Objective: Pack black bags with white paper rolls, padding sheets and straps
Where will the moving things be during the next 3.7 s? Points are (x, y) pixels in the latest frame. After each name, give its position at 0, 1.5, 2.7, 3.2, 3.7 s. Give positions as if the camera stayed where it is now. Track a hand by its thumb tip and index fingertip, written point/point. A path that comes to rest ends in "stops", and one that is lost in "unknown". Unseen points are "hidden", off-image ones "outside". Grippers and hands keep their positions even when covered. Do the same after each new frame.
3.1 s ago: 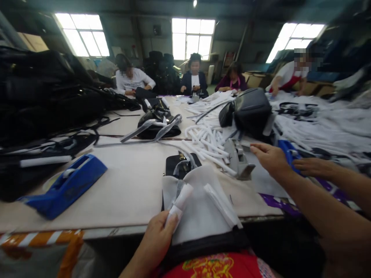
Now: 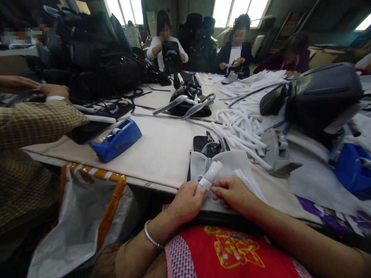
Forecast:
black bag with white padding sheet: (219, 178) (226, 186) (221, 184) (217, 170) (217, 170)
plastic-sleeved black strap: (213, 142) (213, 142) (213, 142) (214, 135) (233, 140)
coiled plastic-sleeved black strap: (203, 175) (209, 181) stops
left hand: (207, 189)/(206, 198) (210, 180)/(207, 177) (234, 175)/(232, 160) (230, 133)/(224, 141) (253, 147)/(249, 150)
right hand: (211, 188)/(214, 196) (251, 176)/(241, 168) (241, 173)/(232, 166) (235, 174)/(227, 168) (238, 172)/(228, 168)

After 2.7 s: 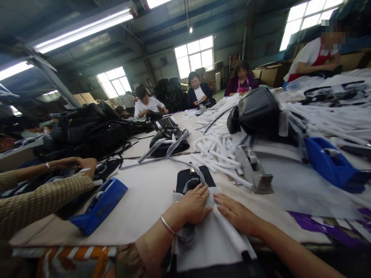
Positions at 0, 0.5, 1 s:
black bag with white padding sheet: (206, 228) (197, 211) (197, 211)
plastic-sleeved black strap: (194, 171) (193, 170) (207, 172)
left hand: (213, 212)/(211, 193) (198, 168)/(197, 176) (213, 180)/(215, 182)

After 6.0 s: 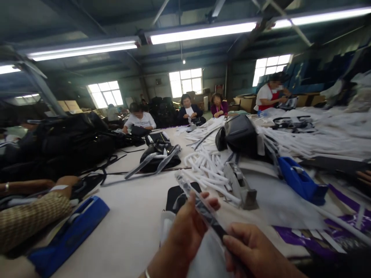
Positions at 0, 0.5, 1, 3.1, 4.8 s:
plastic-sleeved black strap: (202, 207) (191, 198) (197, 203) (196, 202) hidden
left hand: (191, 191)/(205, 194) (202, 196)/(209, 201) (197, 189)/(200, 193) (218, 228)/(217, 230) unknown

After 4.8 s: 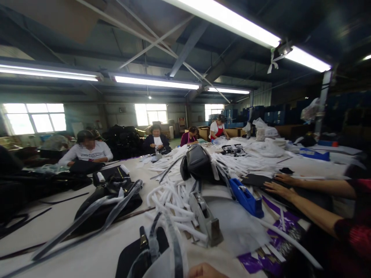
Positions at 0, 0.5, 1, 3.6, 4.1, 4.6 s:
plastic-sleeved black strap: hidden hidden (164, 266) hidden hidden outside

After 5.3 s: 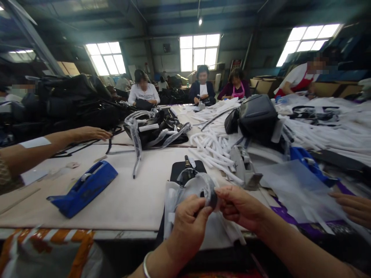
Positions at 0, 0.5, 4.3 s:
left hand: (210, 207)/(214, 212) (207, 190)/(203, 199) unknown
right hand: (215, 190)/(220, 201) (208, 204)/(213, 213) (228, 218)/(238, 231)

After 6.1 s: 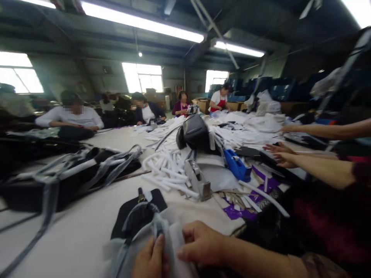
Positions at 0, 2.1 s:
plastic-sleeved black strap: (158, 226) (171, 267)
left hand: (164, 234)/(168, 247) (184, 254)/(189, 257)
right hand: (179, 261)/(179, 256) (187, 257)/(189, 257)

